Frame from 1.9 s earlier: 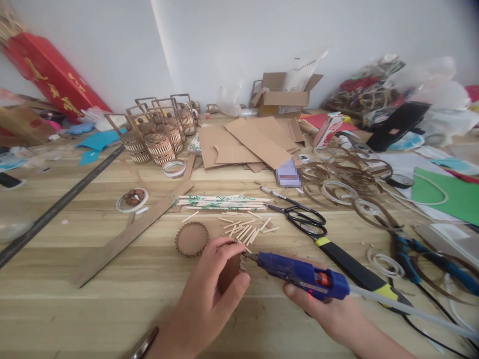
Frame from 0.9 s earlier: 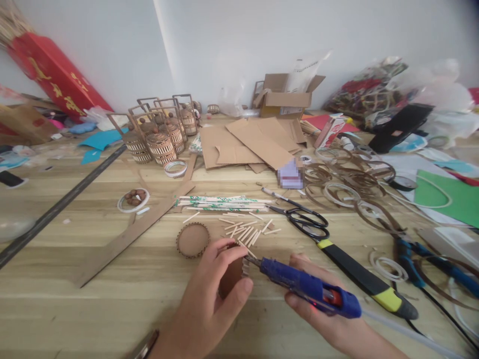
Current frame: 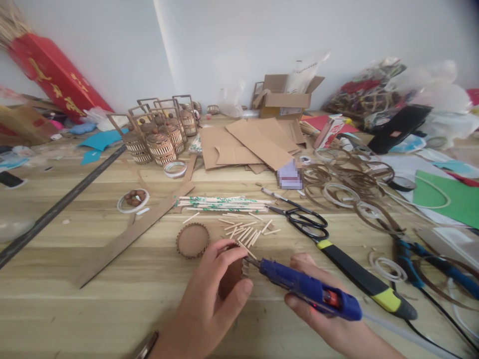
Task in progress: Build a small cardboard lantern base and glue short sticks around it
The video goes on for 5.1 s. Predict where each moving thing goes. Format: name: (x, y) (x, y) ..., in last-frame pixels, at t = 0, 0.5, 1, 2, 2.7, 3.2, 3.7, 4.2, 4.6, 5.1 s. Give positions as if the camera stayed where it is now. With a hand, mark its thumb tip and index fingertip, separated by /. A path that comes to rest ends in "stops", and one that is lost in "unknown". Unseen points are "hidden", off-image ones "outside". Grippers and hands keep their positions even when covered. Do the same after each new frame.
blue hot glue gun: (308, 288) (310, 292) (313, 292) (315, 263) (310, 265) (310, 264) (309, 266) (308, 249) (296, 239) (293, 239)
round cardboard lantern base: (233, 276) (232, 277) (232, 276) (242, 293) (237, 283) (238, 281) (237, 280) (236, 278) stops
left hand: (246, 278)/(248, 254) (245, 279)/(248, 253) (243, 280)/(247, 254) (237, 314)/(260, 271) (237, 301)/(248, 260) (232, 300)/(246, 258) (232, 298)/(247, 257) (231, 297)/(246, 255) (233, 296)/(249, 256) (231, 293)/(246, 259)
right hand: (281, 290)/(301, 300) (281, 291)/(299, 301) (281, 291)/(298, 301) (289, 265)/(297, 278) (285, 268)/(287, 270) (283, 270)/(281, 266) (282, 271)/(282, 265) (286, 254)/(288, 259) (289, 250)/(290, 251) (293, 249)/(303, 258)

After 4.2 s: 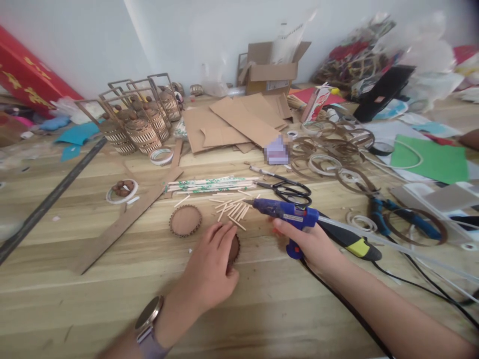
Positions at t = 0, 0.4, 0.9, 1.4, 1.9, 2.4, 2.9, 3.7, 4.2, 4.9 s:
blue hot glue gun: (290, 214) (280, 208) (280, 209) (275, 209) (278, 210) (283, 201) (307, 192) (291, 210) (277, 210) (272, 242)
round cardboard lantern base: (229, 248) (230, 249) (229, 247) (223, 243) (223, 239) (244, 255) (238, 219) (225, 237) (224, 232) (224, 231)
short wooden stick: (237, 223) (237, 223) (237, 223) (237, 222) (248, 242) (249, 235) (259, 198) stops
left hand: (225, 265)/(237, 228) (227, 264)/(239, 229) (225, 262)/(237, 232) (218, 259)/(228, 228) (222, 252)/(230, 224) (246, 276)/(260, 250) (237, 232)/(249, 214) (222, 249)/(237, 223) (223, 246)/(233, 214) (219, 249)/(231, 217)
right hand: (270, 220)/(274, 226) (274, 217)/(276, 219) (280, 217)/(288, 224) (248, 224)/(241, 225) (275, 220)/(290, 226) (280, 214)/(284, 215) (291, 210)/(295, 210) (285, 225)/(292, 230) (263, 227)/(269, 230) (265, 251)/(273, 257)

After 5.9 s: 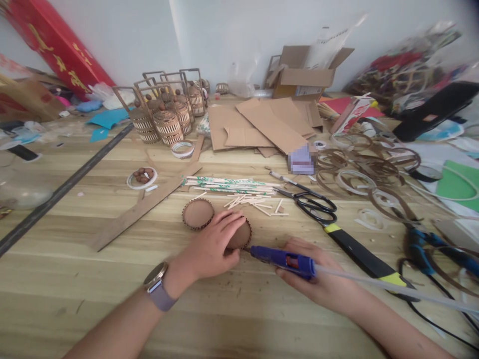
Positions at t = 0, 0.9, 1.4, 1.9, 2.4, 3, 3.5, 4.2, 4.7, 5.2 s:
blue hot glue gun: (284, 260) (284, 259) (283, 259) (283, 260) (304, 239) (314, 256) (313, 257) (301, 256) stops
left hand: (232, 247)/(247, 220) (232, 244)/(248, 219) (232, 244)/(248, 219) (232, 245)/(249, 219) (232, 244)/(248, 217) (232, 240)/(243, 213) (233, 235)/(241, 214) (235, 235)/(241, 215) unknown
right hand: (279, 264)/(285, 271) (276, 262)/(288, 273) (276, 262)/(285, 272) (276, 261)/(285, 271) (286, 243)/(290, 250) (291, 262)/(296, 268) (287, 262)/(291, 268) (280, 260)/(279, 262) (279, 260)/(277, 257) (279, 260)/(279, 260)

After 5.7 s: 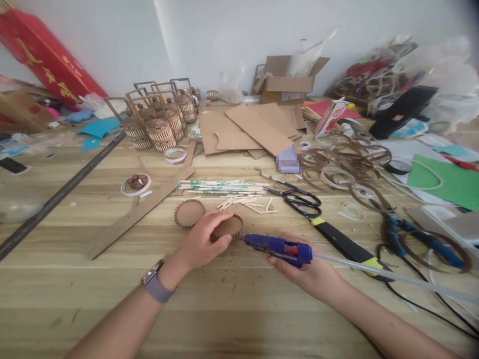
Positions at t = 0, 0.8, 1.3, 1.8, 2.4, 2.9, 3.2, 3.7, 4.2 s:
blue hot glue gun: (281, 248) (281, 261) (287, 261) (275, 259) stops
short wooden stick: (270, 212) (270, 212) (270, 212) (270, 212) (262, 206) (240, 239) stops
right hand: (269, 254)/(271, 254) (273, 256)/(279, 263) (278, 268)/(290, 278) (285, 225)/(293, 232) (264, 208)/(262, 209) (247, 238)/(239, 241) (244, 236)/(236, 241) (245, 236)/(242, 243) (242, 238)/(242, 244)

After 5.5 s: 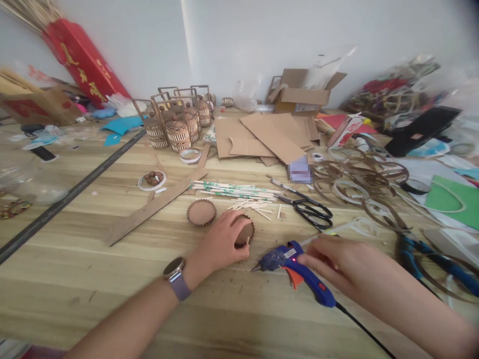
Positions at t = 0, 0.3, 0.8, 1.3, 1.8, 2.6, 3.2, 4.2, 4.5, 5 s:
blue hot glue gun: (288, 258) (290, 262) (310, 239) (297, 247) (284, 252) (282, 254) (282, 255) (285, 253) (304, 239) (292, 260)
right hand: (298, 257)/(308, 268) (307, 280)/(304, 280) (292, 247)/(289, 239) (285, 256)/(286, 260) (276, 263)/(278, 271) (274, 261)/(272, 267) (273, 263)/(271, 268) (273, 259)/(271, 262) (295, 244)/(297, 268) (296, 257)/(319, 270)

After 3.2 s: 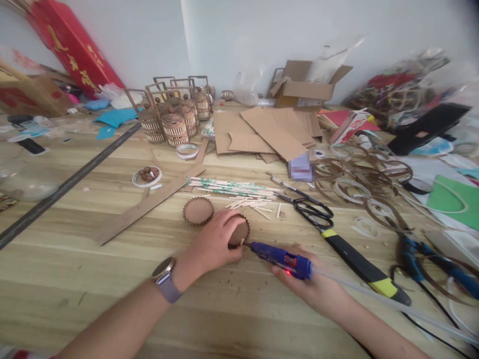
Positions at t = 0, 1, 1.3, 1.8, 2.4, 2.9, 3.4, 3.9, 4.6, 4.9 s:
blue hot glue gun: (284, 260) (286, 258) (308, 246) (292, 264) (290, 271) (290, 271) (290, 271) (290, 271) (290, 271) (289, 262)
short wooden stick: (263, 213) (263, 213) (263, 213) (263, 213) (260, 214) (250, 239) (246, 242) stops
right hand: (272, 264)/(270, 269) (272, 260)/(270, 263) (295, 245)/(297, 269) (295, 258)/(318, 272) (269, 219)/(261, 213) (255, 241)/(249, 246) (249, 241)/(245, 248) (248, 238)/(245, 243) (282, 249)/(297, 259) (300, 281)/(300, 275)

